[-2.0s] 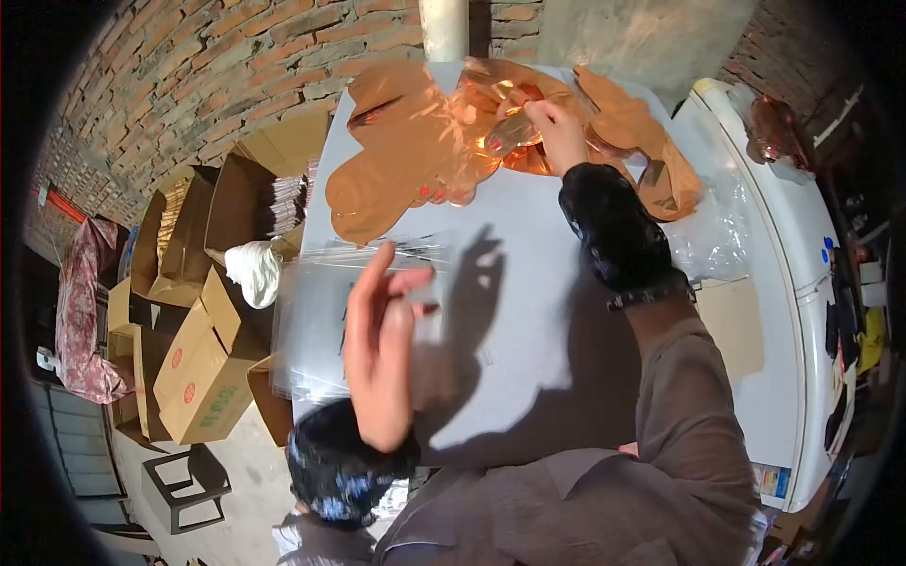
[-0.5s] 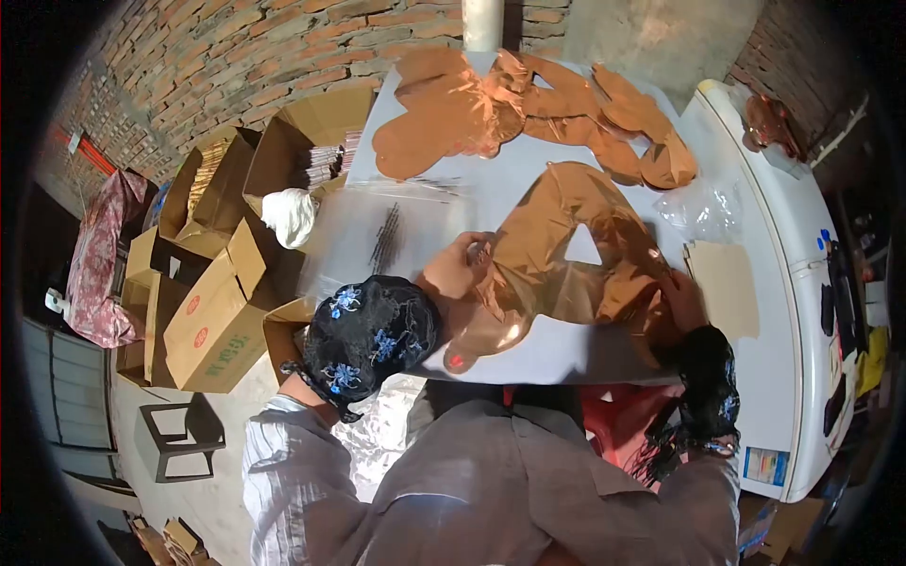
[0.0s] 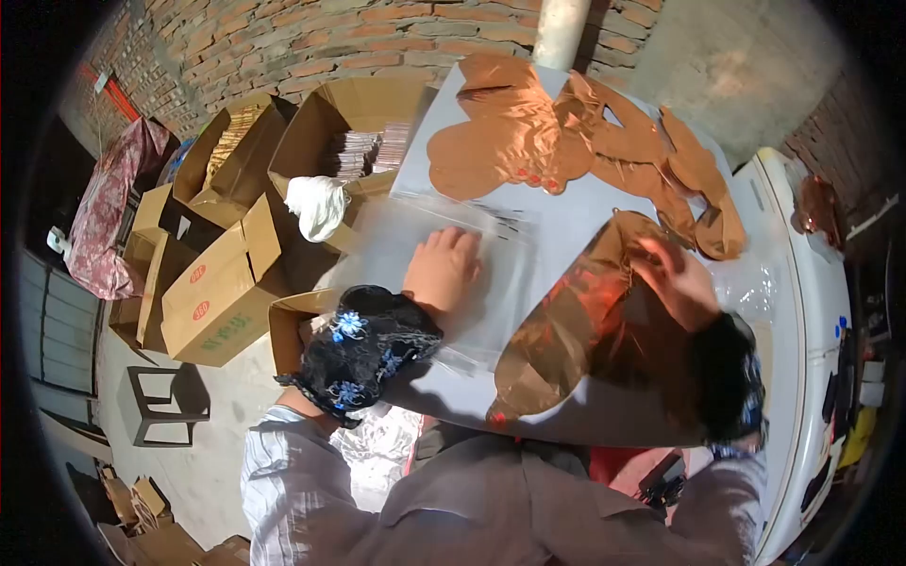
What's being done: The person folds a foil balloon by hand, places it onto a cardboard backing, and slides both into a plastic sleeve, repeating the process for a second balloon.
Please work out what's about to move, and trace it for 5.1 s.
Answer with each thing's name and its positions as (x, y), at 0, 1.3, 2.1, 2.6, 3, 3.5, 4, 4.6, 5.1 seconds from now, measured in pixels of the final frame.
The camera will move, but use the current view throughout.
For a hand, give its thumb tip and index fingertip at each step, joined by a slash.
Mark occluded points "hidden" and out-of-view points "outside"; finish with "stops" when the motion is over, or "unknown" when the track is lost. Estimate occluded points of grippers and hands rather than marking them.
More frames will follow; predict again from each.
copper foil letter A balloon: (602, 318) (685, 334) stops
copper foil Y-shaped balloon: (507, 134) (492, 141) (496, 130) (502, 144) (567, 243) (593, 354) (580, 367) stops
left hand: (471, 265)/(475, 239) (436, 181)/(425, 166) (431, 144)/(437, 163) (473, 164)/(482, 165) (514, 178)/(518, 181) (568, 240)/(532, 181) (539, 238)/(538, 233) (562, 236)/(545, 226) (570, 236)/(546, 194)
right hand: (643, 267)/(647, 239) (483, 169)/(487, 155) (491, 160)/(495, 166) (516, 193)/(503, 170) (590, 310)/(576, 284) (589, 473)/(588, 450) (574, 499)/(571, 485) (540, 484)/(530, 465) (541, 482)/(527, 462)

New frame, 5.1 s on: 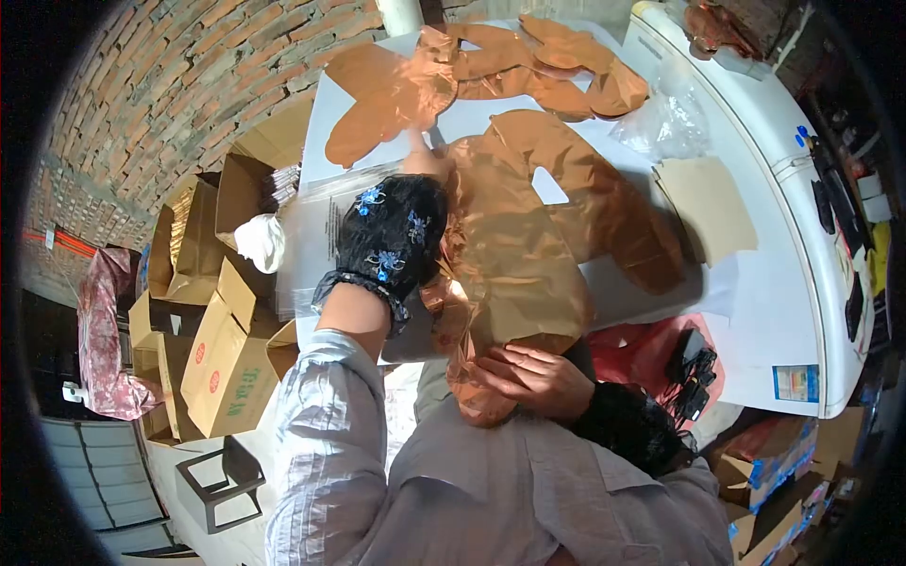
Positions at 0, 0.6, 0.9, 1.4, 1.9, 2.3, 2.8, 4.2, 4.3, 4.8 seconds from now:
copper foil Y-shaped balloon: (510, 262) (492, 233) (516, 206) (524, 203) (523, 223) (528, 216) (510, 244) (509, 244) (505, 242) (512, 239)
left hand: (454, 156)/(418, 132) (419, 105)/(413, 94) (473, 78)/(475, 61) (485, 83)/(486, 68) (507, 101)/(500, 88) (516, 97)/(509, 87) (412, 192)/(417, 182) (430, 340)/(418, 311) (453, 350)/(434, 317) (492, 343)/(528, 357)
right hand: (507, 386)/(477, 367) (503, 365)/(474, 341) (589, 233)/(608, 187) (565, 173)/(563, 174) (562, 190)/(561, 201) (563, 201)/(562, 211) (585, 207)/(573, 213) (597, 216)/(586, 224) (598, 214)/(592, 224) (588, 224)/(587, 233)

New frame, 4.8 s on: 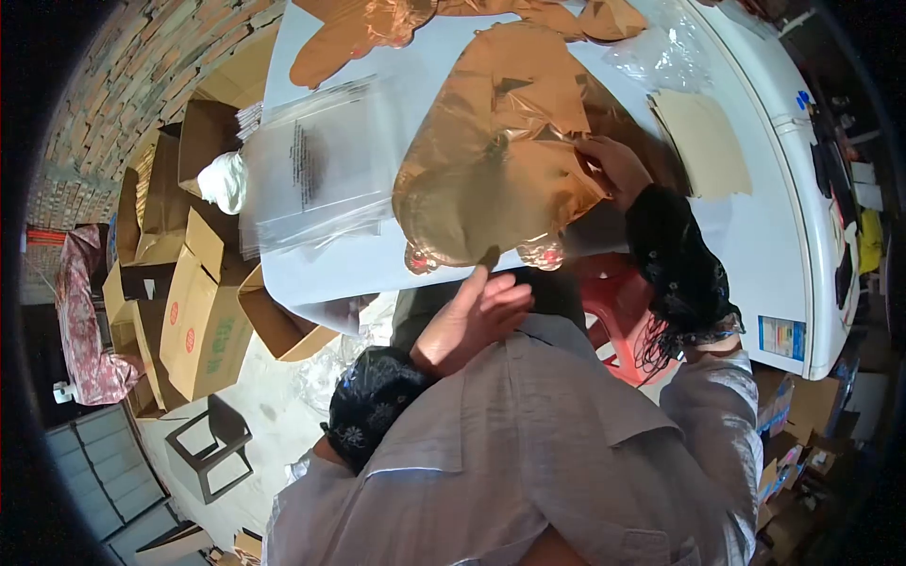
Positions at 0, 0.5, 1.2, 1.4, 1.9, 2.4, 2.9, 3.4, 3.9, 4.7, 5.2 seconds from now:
copper foil Y-shaped balloon: (495, 156) (498, 159) (503, 147) (504, 144) (505, 150) (505, 146) (505, 149) (501, 145) (508, 145) stops
left hand: (477, 266)/(516, 284) (496, 239)/(540, 256) (503, 245)/(503, 251) (496, 242)/(503, 249) (495, 238)/(506, 250) (497, 243)/(505, 251) (504, 254)/(512, 265) (510, 248)/(516, 260) (512, 247)/(521, 257) (526, 246)/(535, 251) (533, 249)/(541, 252)
right hand: (579, 143)/(579, 153) (577, 146)/(574, 153) (576, 157)/(582, 174) (577, 172)/(582, 186) (567, 199)/(566, 209) (571, 197)/(563, 202) (568, 201)/(565, 205) (568, 199)/(577, 205) (586, 183)/(576, 196) (651, 226)/(636, 227) (649, 224)/(637, 228)

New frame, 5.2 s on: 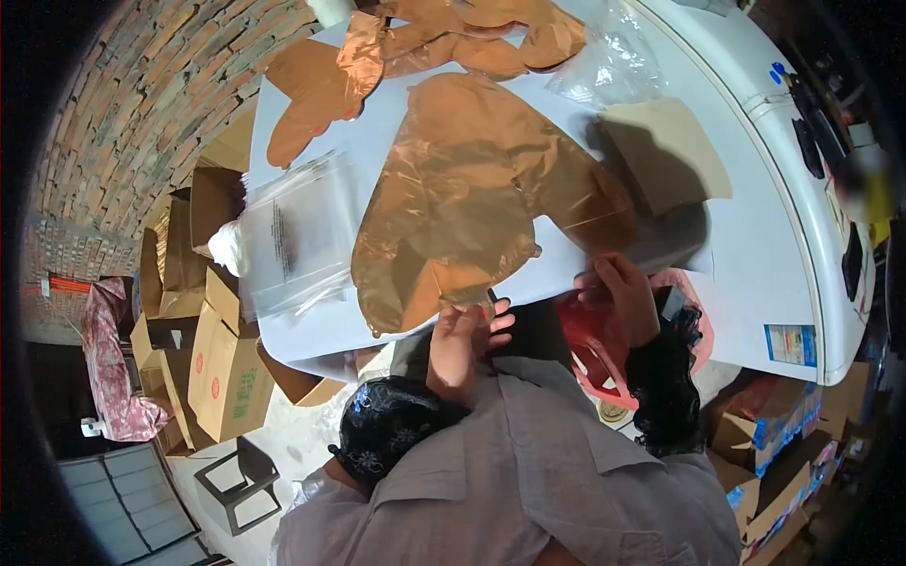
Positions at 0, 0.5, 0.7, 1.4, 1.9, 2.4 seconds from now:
left hand: (473, 303)/(485, 305) (476, 305)/(491, 300) (479, 303)/(494, 300) (482, 306)/(496, 299) (489, 323)/(502, 325) (446, 337)/(473, 341)
right hand: (600, 259)/(590, 264) (582, 264)/(570, 269) (569, 263)/(557, 268) (570, 258)/(559, 267) (570, 258)/(560, 264) (575, 177)/(565, 185)

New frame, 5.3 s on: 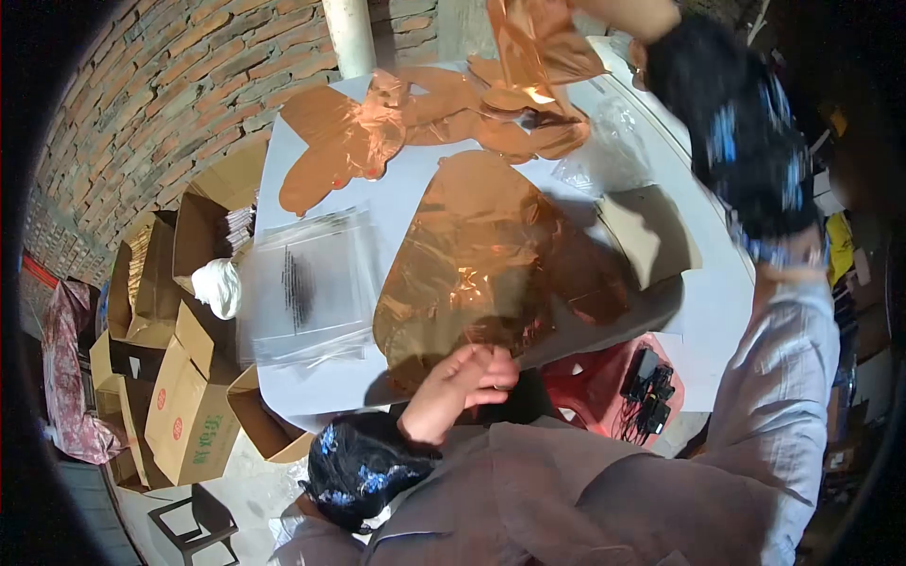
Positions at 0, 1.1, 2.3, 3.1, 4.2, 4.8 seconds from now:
copper foil curved letter balloon: hidden (535, 247) (543, 262) (553, 297) (720, 194) (595, 235)

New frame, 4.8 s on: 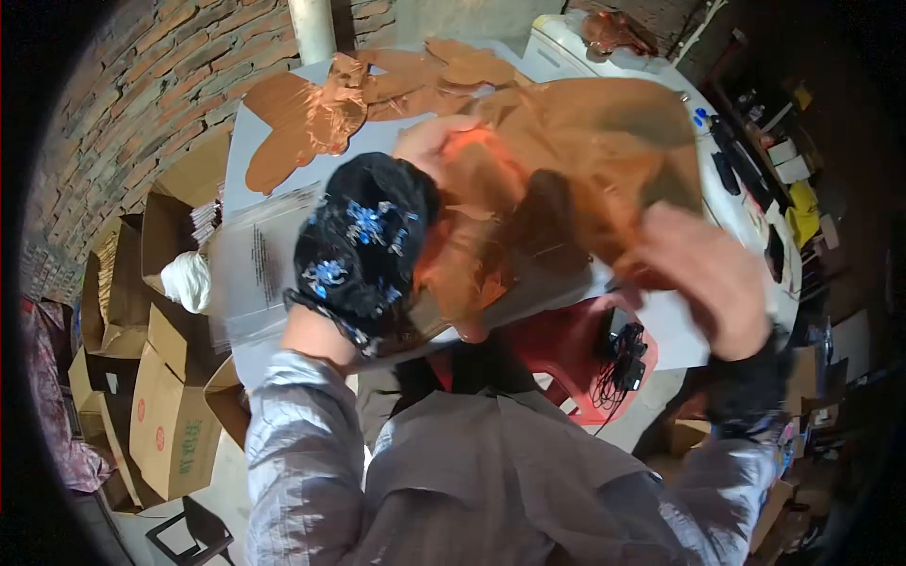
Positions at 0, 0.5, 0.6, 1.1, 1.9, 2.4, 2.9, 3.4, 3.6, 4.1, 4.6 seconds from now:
copper foil curved letter balloon: (552, 170) (454, 235) (449, 235) (449, 244) (444, 244) (444, 244) (447, 241) (446, 240) (448, 247) (464, 230) (464, 230)
left hand: (477, 117)/(493, 125) (420, 148)/(423, 149) (420, 145)/(423, 145) (411, 142)/(410, 133) (407, 149)/(391, 124) (411, 150)/(399, 121) (412, 146)/(401, 117) (405, 144)/(392, 120) (388, 138)/(372, 116) (370, 276)/(368, 243) (388, 213)/(398, 181)
right hand: (659, 279)/(641, 248) (455, 341)/(446, 324) (450, 338)/(441, 320) (416, 336)/(415, 319) (409, 343)/(405, 327) (409, 344)/(404, 327) (410, 342)/(406, 326) (404, 347)/(404, 325) (406, 352)/(409, 327) (527, 308)/(528, 288) (523, 201)/(518, 192)

